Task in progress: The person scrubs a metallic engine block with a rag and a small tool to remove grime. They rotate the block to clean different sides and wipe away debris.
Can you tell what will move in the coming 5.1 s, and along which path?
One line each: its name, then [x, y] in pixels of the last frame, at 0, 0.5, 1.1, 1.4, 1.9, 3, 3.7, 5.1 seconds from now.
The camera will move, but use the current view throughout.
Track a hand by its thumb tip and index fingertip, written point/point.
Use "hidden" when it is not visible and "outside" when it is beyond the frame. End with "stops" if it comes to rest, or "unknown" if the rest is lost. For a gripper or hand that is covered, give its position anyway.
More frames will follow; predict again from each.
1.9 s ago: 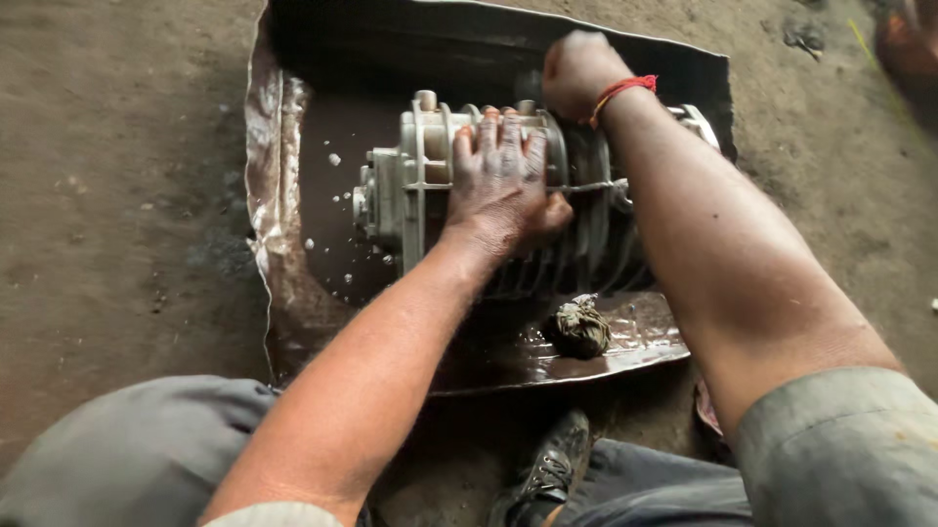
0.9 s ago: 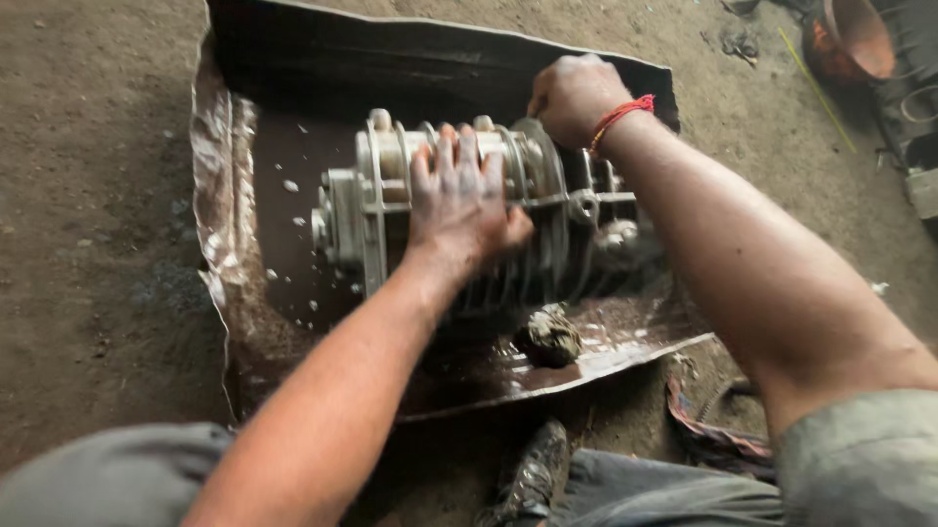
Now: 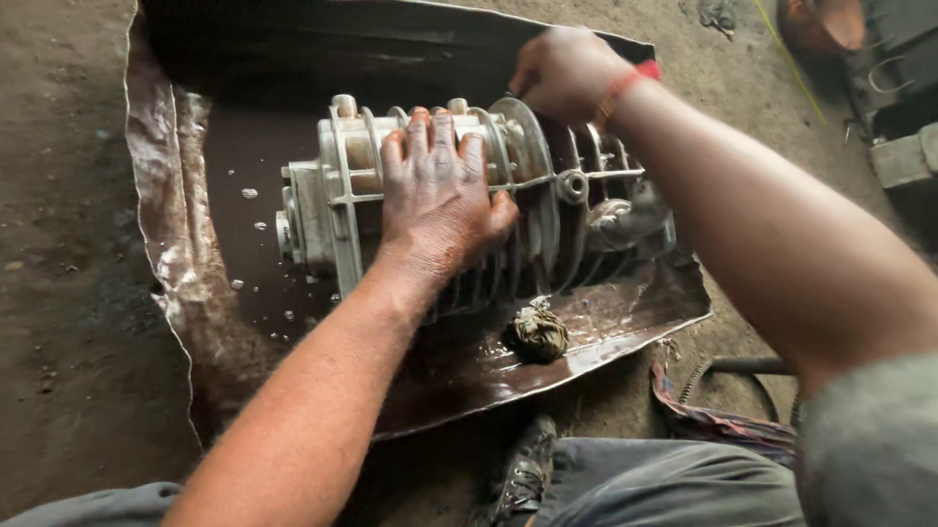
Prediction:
ribbed metal engine block: [472, 205] [465, 200] [490, 209] [495, 214] [486, 214] [470, 201] [471, 201] [483, 212]
small dark scrubbing brush: hidden [536, 128] [503, 124] hidden hidden [550, 125] [538, 114] [539, 106]
left hand: [498, 194]/[463, 120] [482, 188]/[446, 135] [470, 214]/[447, 167] [466, 215]/[446, 167] [461, 215]/[440, 162] [462, 198]/[430, 141] [465, 189]/[433, 123] [478, 207]/[451, 141]
right hand: [520, 106]/[525, 90] [517, 129]/[525, 107] [502, 98]/[502, 99] [507, 105]/[509, 106] [496, 93]/[494, 96] [553, 140]/[552, 105] [533, 135]/[550, 110] [553, 101]/[553, 102]

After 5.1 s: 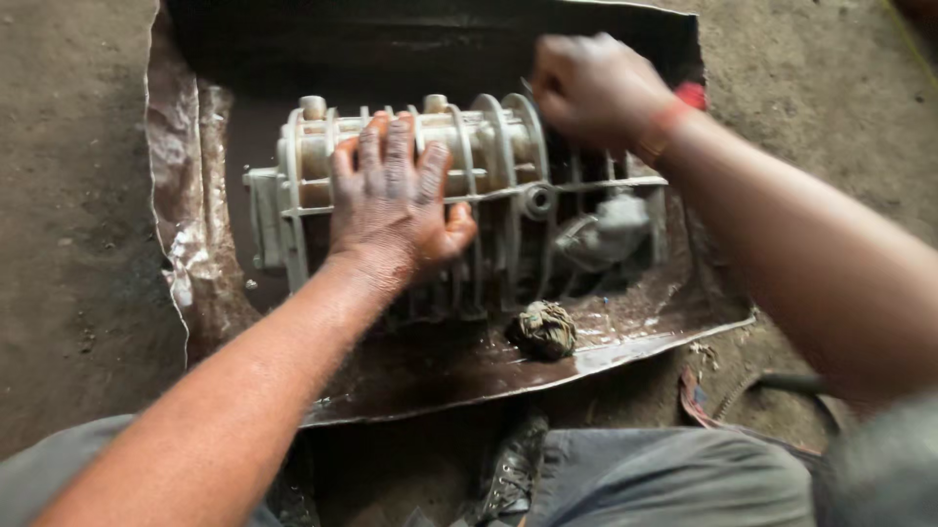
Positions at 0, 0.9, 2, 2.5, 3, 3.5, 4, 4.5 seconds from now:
small dark scrubbing brush: [533, 94] hidden [563, 89] [560, 78] [548, 92] [554, 94] [555, 96] [666, 152]
left hand: [457, 203]/[429, 133] [464, 209]/[438, 139] [460, 195]/[426, 124] [458, 172]/[423, 109] [456, 194]/[420, 117] [457, 205]/[419, 127] [468, 224]/[438, 148] [468, 220]/[442, 151]
right hand: [547, 88]/[550, 88] [552, 105]/[559, 96] [572, 83]/[583, 81] [573, 77]/[574, 68] [569, 86]/[560, 78] [575, 87]/[565, 80] [562, 88]/[566, 85] [674, 133]/[666, 117]

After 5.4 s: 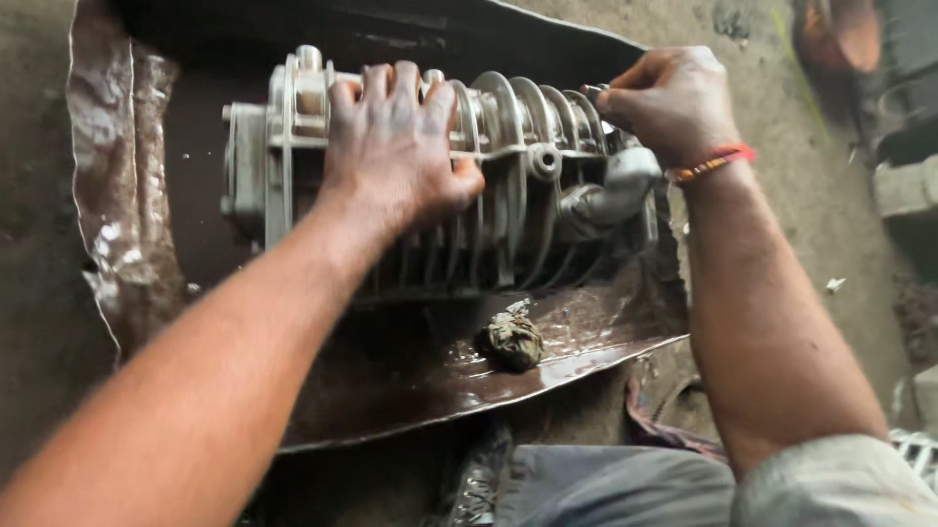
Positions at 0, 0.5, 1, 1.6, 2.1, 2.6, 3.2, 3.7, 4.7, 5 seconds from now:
ribbed metal engine block: [443, 179] [430, 186] [445, 194] [448, 202] [442, 199] [435, 191] [422, 161] [419, 148] [426, 141] [414, 143]
small dark scrubbing brush: [601, 100] [601, 123] [611, 149] [601, 123] [615, 153] [693, 113] [687, 192] [632, 181] [639, 150] [634, 200]
left hand: [458, 166]/[433, 96] [450, 179]/[424, 96] [440, 208]/[418, 136] [442, 214]/[419, 153] [447, 213]/[425, 159] [442, 204]/[416, 144] [410, 146]/[380, 89] [419, 110]/[385, 49] [422, 107]/[391, 55] [431, 104]/[399, 12]
right hand: [608, 101]/[618, 93] [603, 112]/[620, 108] [612, 125]/[622, 127] [610, 118]/[620, 122] [624, 157]/[635, 151] [704, 126]/[706, 97] [700, 174]/[698, 155] [653, 159]/[653, 159] [655, 126]/[658, 151] [646, 176]/[646, 202]

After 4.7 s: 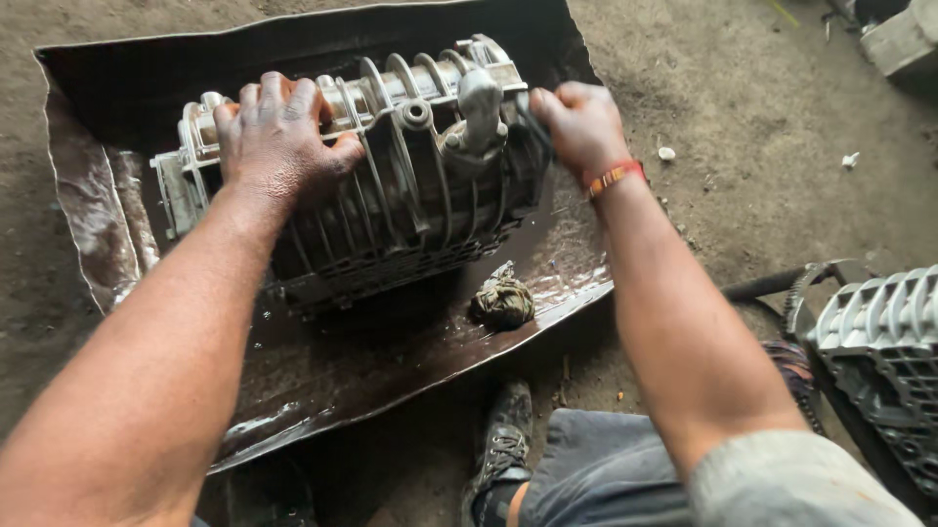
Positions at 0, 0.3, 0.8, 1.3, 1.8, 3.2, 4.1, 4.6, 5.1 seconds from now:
ribbed metal engine block: [361, 173] [351, 177] [349, 167] [348, 166] [345, 165] [345, 167] [332, 161] [352, 152] [389, 136]
small dark scrubbing brush: [533, 123] [545, 163] [578, 99] [539, 115] [513, 137] hidden hidden [411, 146] [447, 117]
left hand: [346, 146]/[314, 118] [352, 142]/[306, 86] [335, 142]/[300, 113] [332, 138]/[302, 104] [344, 143]/[302, 84] [328, 132]/[295, 101] [316, 123]/[279, 81] [337, 124]/[301, 85] [375, 98]/[325, 34]
right hand: [534, 99]/[550, 119] [546, 140]/[557, 161] [587, 82]/[585, 87] [543, 112]/[564, 110] [511, 142]/[527, 149] [473, 149]/[486, 140] [446, 153]/[455, 137] [417, 163]/[432, 151] [459, 173]/[458, 152]

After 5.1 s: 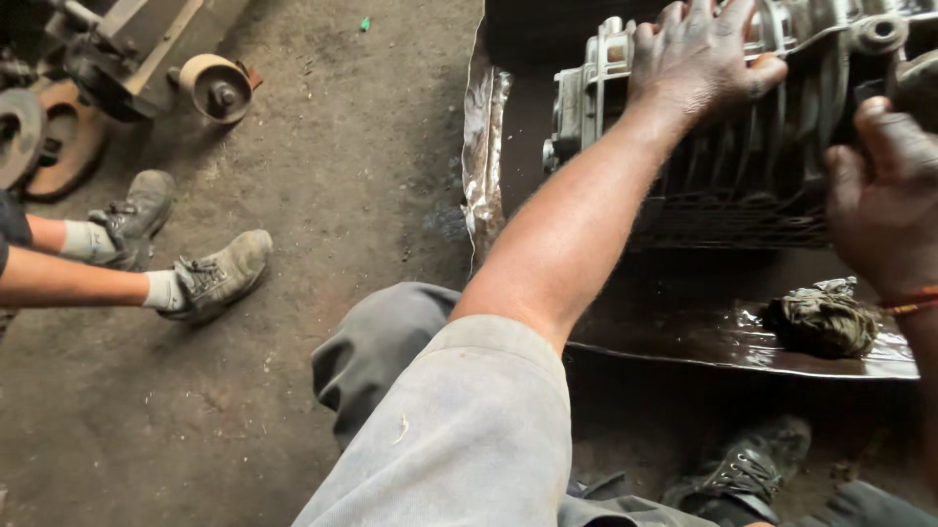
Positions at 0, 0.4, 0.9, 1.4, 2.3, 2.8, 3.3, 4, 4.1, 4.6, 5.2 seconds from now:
ribbed metal engine block: [762, 110] [760, 117] [733, 128] [718, 133] [714, 116] [717, 133] [716, 136] [726, 124] [726, 127] [724, 128] [749, 133]
small dark scrubbing brush: [868, 97] hidden hidden hidden hidden hidden hidden hidden hidden hidden [832, 190]
left hand: [772, 65]/outside [740, 84]/[715, 13] [719, 95]/[694, 56] [717, 91]/[690, 57] [720, 83]/[701, 25] [732, 80]/[707, 44] [722, 78]/[712, 11] [714, 88]/[700, 30] [720, 89]/[709, 23] [723, 100]/[711, 36] [739, 103]/[721, 51]
right hand: [843, 166]/[858, 141] [833, 179]/[849, 87] [830, 174]/[844, 100] [824, 169]/[830, 117] [817, 165]/[839, 111] [830, 152]/[844, 104] [839, 190]/[841, 152] [846, 180]/[856, 138] [841, 170]/[848, 133] [825, 153]/[833, 119] [834, 206]/[883, 167]

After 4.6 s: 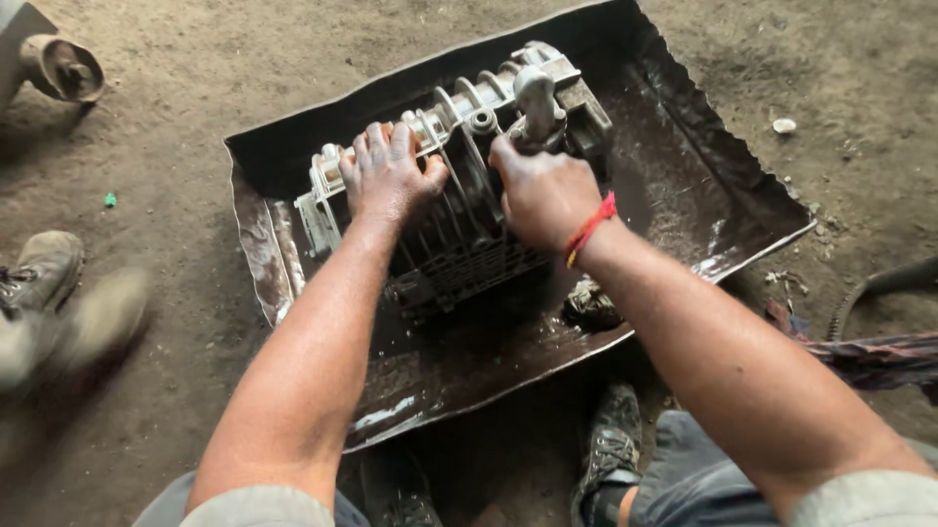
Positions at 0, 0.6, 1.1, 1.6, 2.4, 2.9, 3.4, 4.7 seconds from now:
ribbed metal engine block: [454, 179] [475, 173] [469, 171] [464, 183] [461, 183] [487, 184] [492, 164] [465, 170]
small dark scrubbing brush: hidden [535, 201] [531, 207] [520, 225] [504, 253] [661, 147] [634, 118] hidden
left hand: [437, 160]/[404, 116] [451, 157]/[419, 124] [437, 146]/[413, 125] [426, 147]/[407, 126] [425, 158]/[405, 148] [465, 201]/[464, 163] [493, 233]/[480, 159] [496, 229]/[487, 198]
right hand: [510, 179]/[500, 154] [548, 210]/[550, 175] [546, 236]/[540, 196] [453, 163]/[455, 149] [520, 280]/[503, 250] [683, 159]/[664, 122] [653, 136]/[647, 100] [577, 181]/[582, 163]

